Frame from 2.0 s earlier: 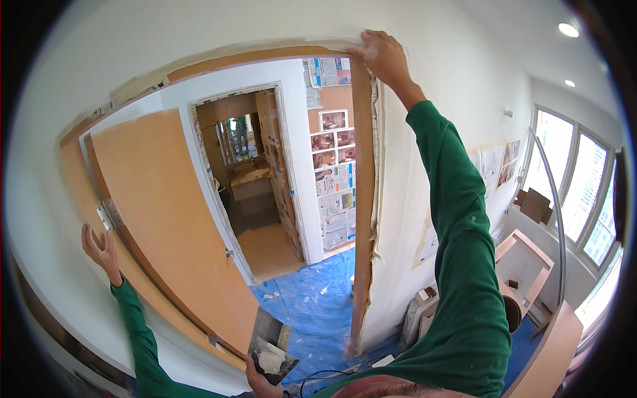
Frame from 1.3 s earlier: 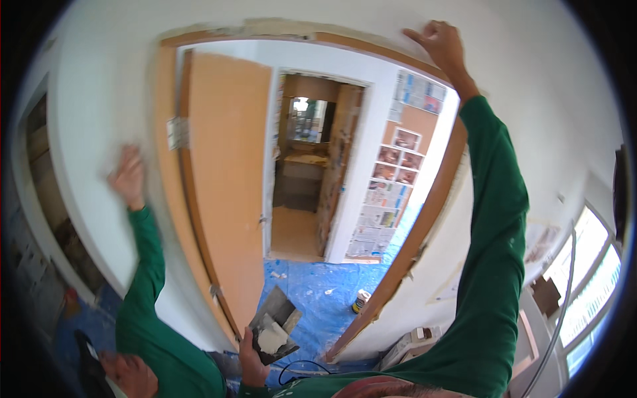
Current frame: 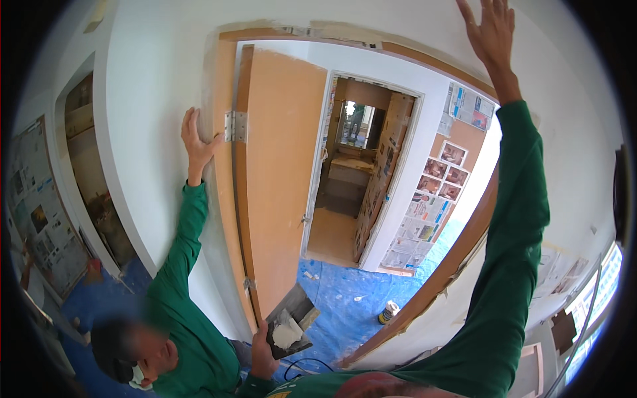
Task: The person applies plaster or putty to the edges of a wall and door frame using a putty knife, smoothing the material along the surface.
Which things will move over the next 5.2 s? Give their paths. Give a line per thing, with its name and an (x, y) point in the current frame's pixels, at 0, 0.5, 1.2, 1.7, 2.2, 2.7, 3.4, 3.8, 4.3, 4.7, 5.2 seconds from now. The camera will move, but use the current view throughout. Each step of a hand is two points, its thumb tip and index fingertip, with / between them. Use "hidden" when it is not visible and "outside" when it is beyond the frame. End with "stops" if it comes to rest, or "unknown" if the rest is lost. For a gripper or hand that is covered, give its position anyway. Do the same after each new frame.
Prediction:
metal putty knives with a lump of putty: (291, 324) (291, 321) (288, 323) (278, 324) (276, 323) (285, 320) (326, 337) (373, 343) (366, 336) (382, 332) (421, 345)
right hand: (457, 3)/outside (441, 34)/(458, 11) (455, 80)/(458, 56) (473, 87)/(485, 70) (535, 108)/(537, 102) (536, 115)/(533, 104) (369, 335)/(346, 331) (387, 339)/(374, 337) (384, 348)/(376, 344) (372, 343)/(372, 336) (415, 356)/(416, 352)

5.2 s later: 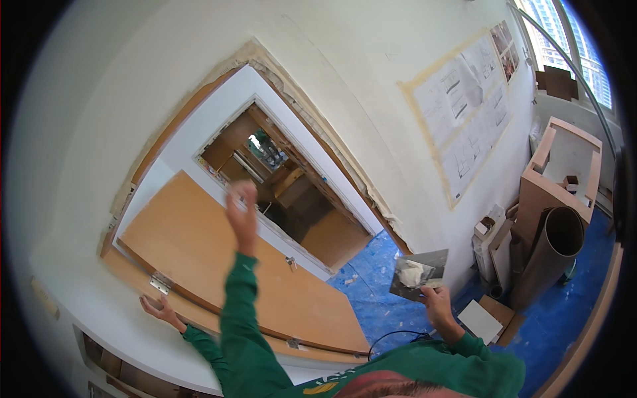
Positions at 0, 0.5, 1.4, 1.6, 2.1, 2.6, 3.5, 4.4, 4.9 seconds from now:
metal putty knives with a lump of putty: (417, 275) (450, 270) (443, 262) stops
left hand: (251, 187)/(243, 181) (182, 79)/(139, 63) (219, 50)/(176, 32) (220, 48)/(179, 30) unknown
right hand: (422, 288)/(420, 283) (454, 284)/(454, 277) (448, 273)/(448, 266) (451, 271)/(451, 264) (452, 274)/(452, 268) stops

